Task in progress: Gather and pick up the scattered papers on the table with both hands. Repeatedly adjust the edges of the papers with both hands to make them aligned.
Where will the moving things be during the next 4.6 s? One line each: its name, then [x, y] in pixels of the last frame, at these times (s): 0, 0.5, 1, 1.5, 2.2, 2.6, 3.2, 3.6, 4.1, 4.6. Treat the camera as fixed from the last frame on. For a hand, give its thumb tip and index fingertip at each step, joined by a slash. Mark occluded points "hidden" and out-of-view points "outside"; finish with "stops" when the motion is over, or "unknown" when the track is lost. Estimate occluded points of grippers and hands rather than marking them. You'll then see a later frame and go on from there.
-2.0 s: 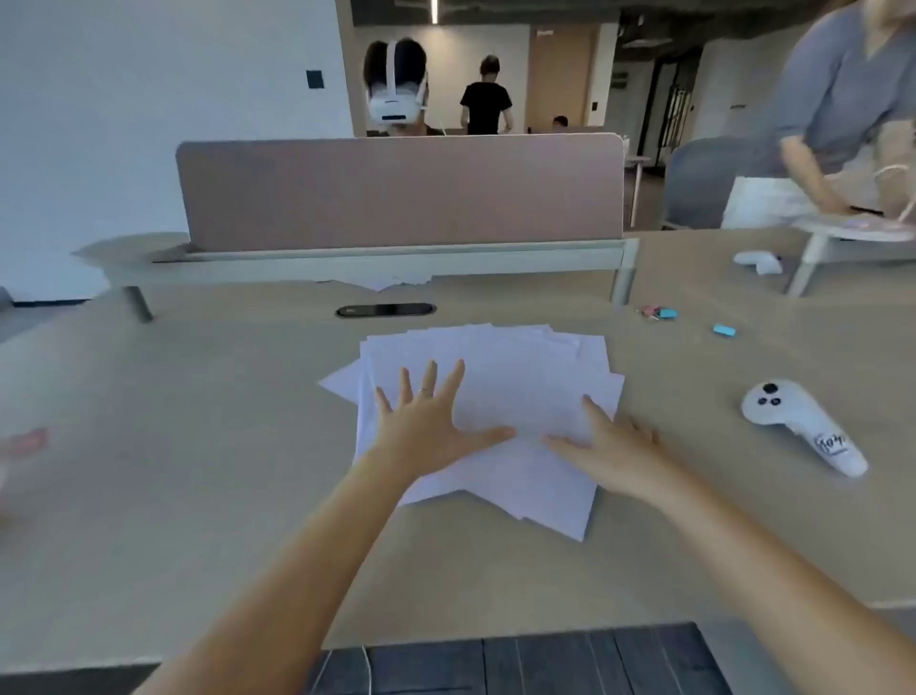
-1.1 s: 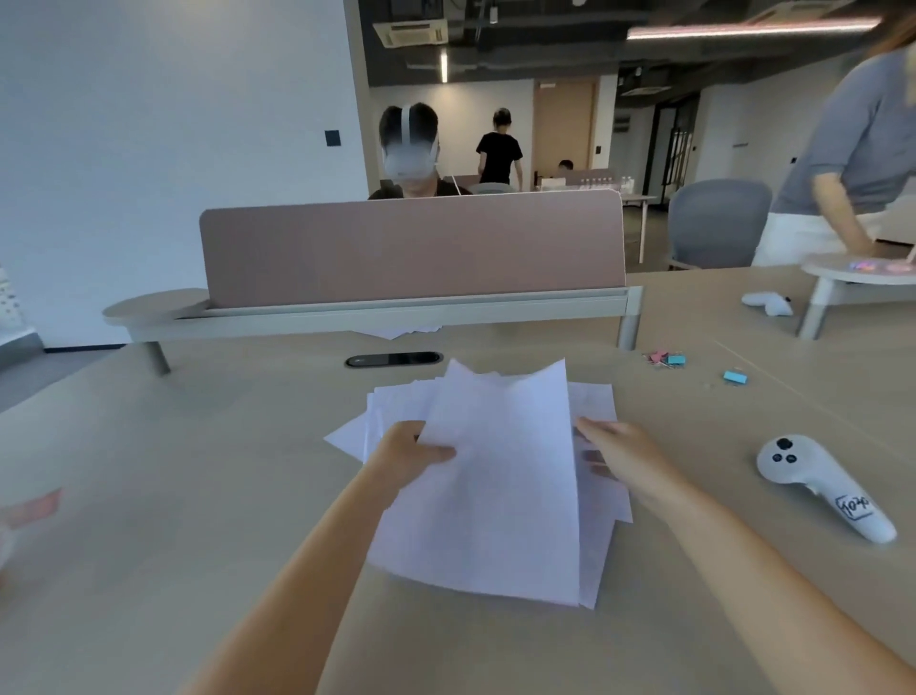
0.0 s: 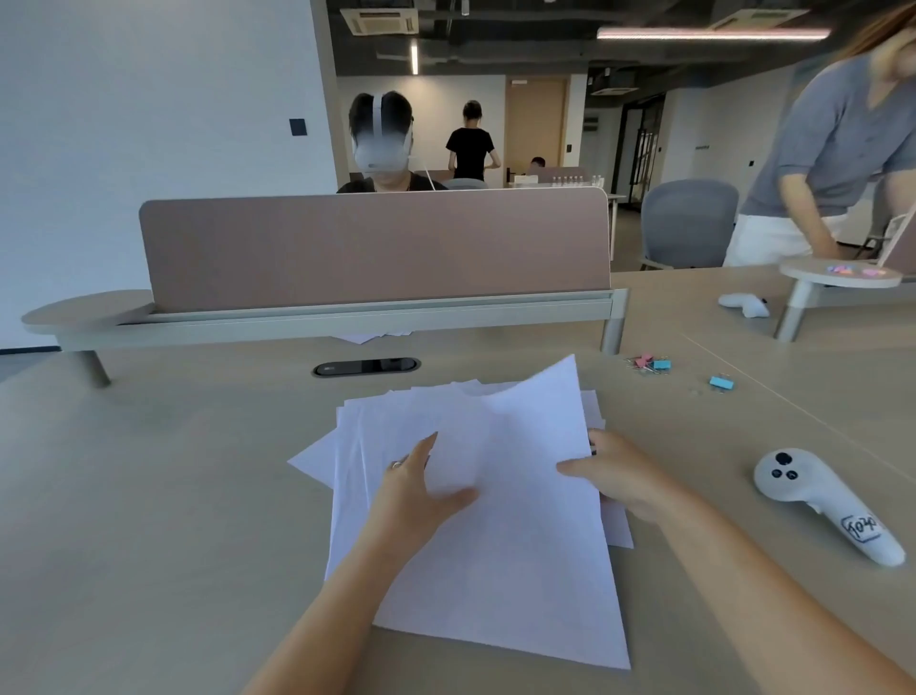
stack of white paper sheets: [498, 516] [482, 489] [464, 485] [462, 484] [480, 521] [471, 507] [458, 462] [420, 487] stops
left hand: [476, 484]/[435, 429] [430, 457]/[431, 454] [395, 463]/[410, 457] [397, 448]/[402, 435] [405, 479]/[408, 459] [395, 471]/[402, 438] [395, 430]/[404, 434] [366, 466]/[367, 444] stops
right hand: [561, 469]/[551, 462] [565, 408]/[555, 443] [530, 454]/[512, 433] [515, 428]/[529, 403] [512, 446]/[520, 429] [505, 456]/[513, 456] [511, 435]/[500, 398] [512, 406]/[507, 401] [513, 443]/[524, 440] [477, 445]/[501, 456]

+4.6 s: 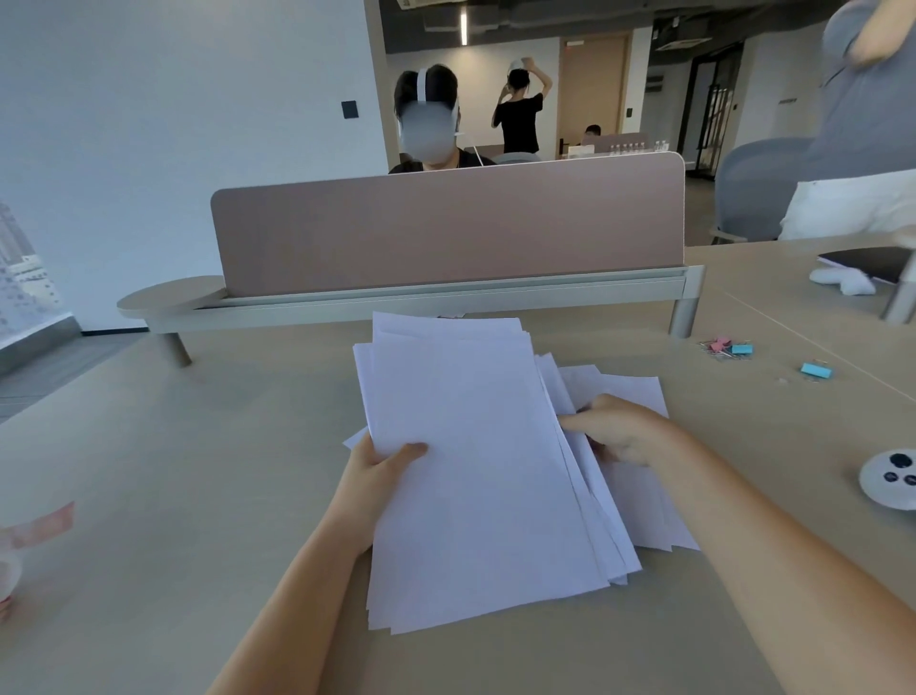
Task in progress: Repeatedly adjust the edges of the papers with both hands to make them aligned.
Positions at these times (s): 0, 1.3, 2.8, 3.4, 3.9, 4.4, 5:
stack of white paper sheets: [484, 470] [476, 466] [491, 456] [488, 480] [472, 476] [460, 465] [477, 474]
left hand: [422, 447]/[423, 431] [423, 435]/[423, 423] [425, 425]/[432, 414] [427, 437]/[430, 432] [420, 436]/[422, 420] [402, 434]/[408, 425] [421, 435]/[424, 422]
right hand: [538, 432]/[562, 444] [584, 377]/[568, 399] [583, 403]/[549, 406] [517, 410]/[508, 399] [580, 415]/[590, 412] [522, 442]/[511, 445] [550, 367]/[517, 385]

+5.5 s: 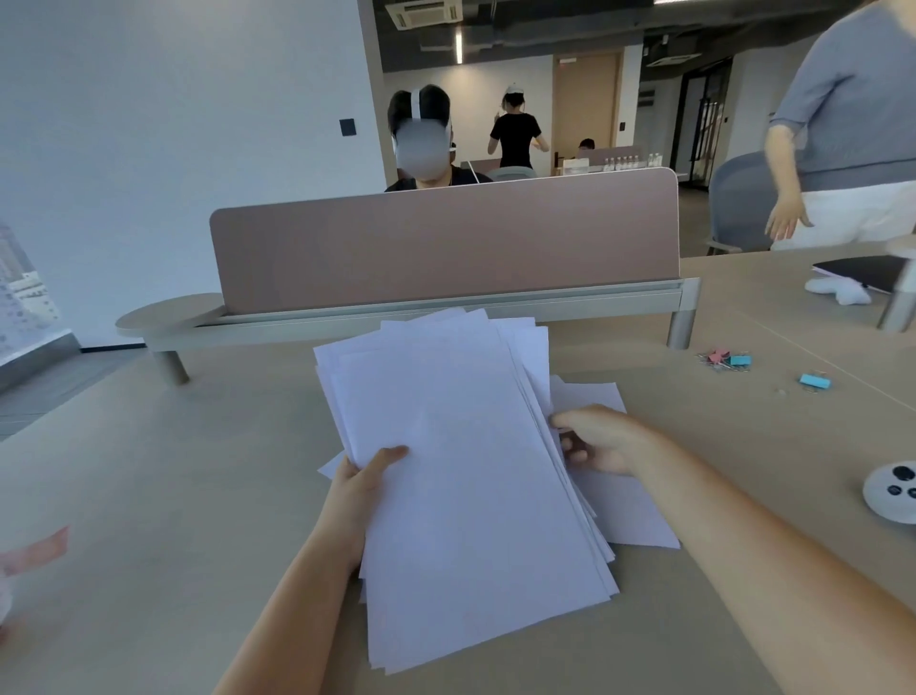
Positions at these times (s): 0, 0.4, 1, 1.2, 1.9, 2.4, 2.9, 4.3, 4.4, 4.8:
stack of white paper sheets: [465, 484] [462, 483] [467, 490] [470, 495] [483, 488] [458, 514] [447, 501] [474, 493] [479, 497] [505, 493]
left hand: [408, 448]/[408, 437] [400, 446]/[401, 435] [404, 448]/[406, 436] [403, 448]/[405, 433] [417, 437]/[396, 405] [401, 460]/[392, 448] [385, 457]/[380, 437] [406, 447]/[404, 429] [413, 443]/[409, 424] [418, 435]/[385, 415]
right hand: [550, 428]/[541, 432] [536, 432]/[518, 430] [521, 437]/[515, 437] [551, 456]/[537, 441] [528, 423]/[527, 399] [511, 401]/[502, 408] [545, 425]/[571, 421] [556, 446]/[533, 435] [554, 419]/[525, 427] [547, 451]/[541, 437]

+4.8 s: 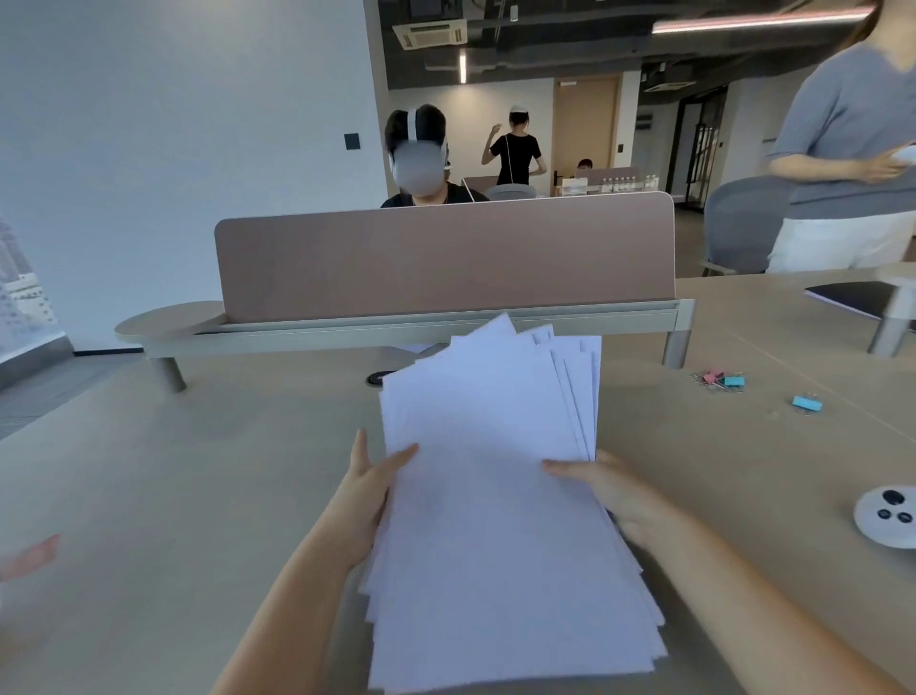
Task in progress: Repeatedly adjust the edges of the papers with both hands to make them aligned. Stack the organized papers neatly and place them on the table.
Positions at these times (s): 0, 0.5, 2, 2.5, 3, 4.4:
stack of white paper sheets: [501, 509] [479, 448] [466, 404] [494, 395] [489, 395] [496, 351]
left hand: [416, 449]/[383, 428] [413, 463]/[417, 448] [371, 400]/[371, 382] [400, 413]/[382, 391] [388, 431]/[365, 393] [439, 366]/[436, 359]
right hand: [544, 468]/[537, 453] [541, 449]/[530, 433] [589, 381]/[585, 360] [607, 402]/[597, 389] [608, 415]/[613, 406] [578, 345]/[571, 326]

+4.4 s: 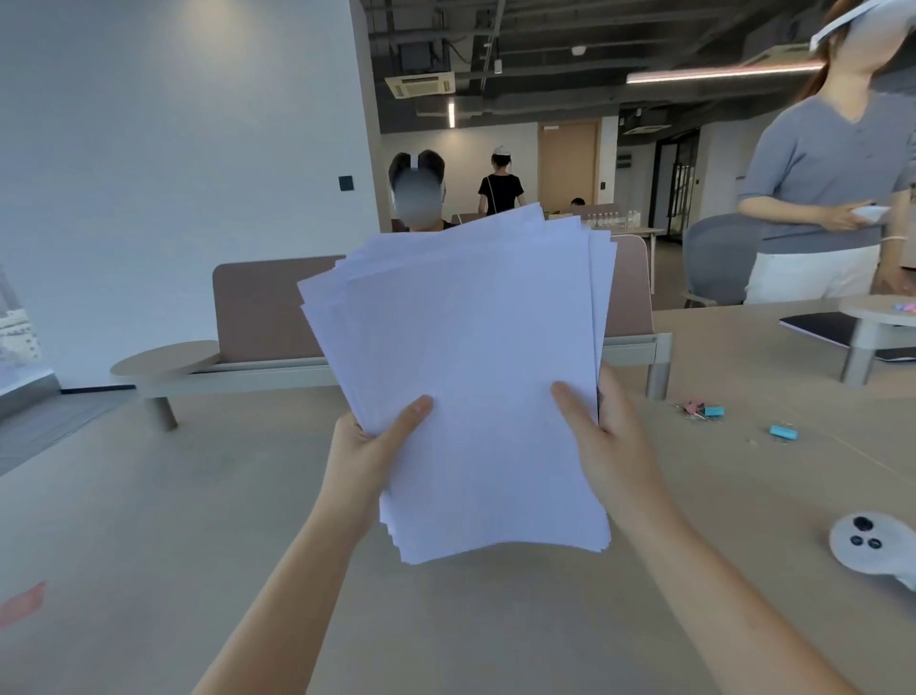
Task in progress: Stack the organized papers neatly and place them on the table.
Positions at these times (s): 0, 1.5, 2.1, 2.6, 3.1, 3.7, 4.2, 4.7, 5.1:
stack of white paper sheets: [479, 390] [496, 435] [493, 437] [497, 452] [493, 398] [492, 391] [491, 398] [492, 415] [489, 407]
left hand: [426, 405]/[423, 398] [408, 418]/[413, 425] [407, 449]/[404, 442] [430, 496]/[430, 490] [436, 391]/[431, 346] [423, 380]/[424, 377] [423, 416]/[424, 409] [434, 452]/[441, 458] [440, 487]/[440, 481]
right hand: [555, 384]/[548, 366] [610, 371]/[667, 288] [590, 442]/[593, 410] [587, 474]/[590, 444] [578, 322]/[586, 329] [576, 364]/[566, 346] [564, 421]/[557, 405] [557, 449]/[553, 431] [561, 474]/[555, 449]

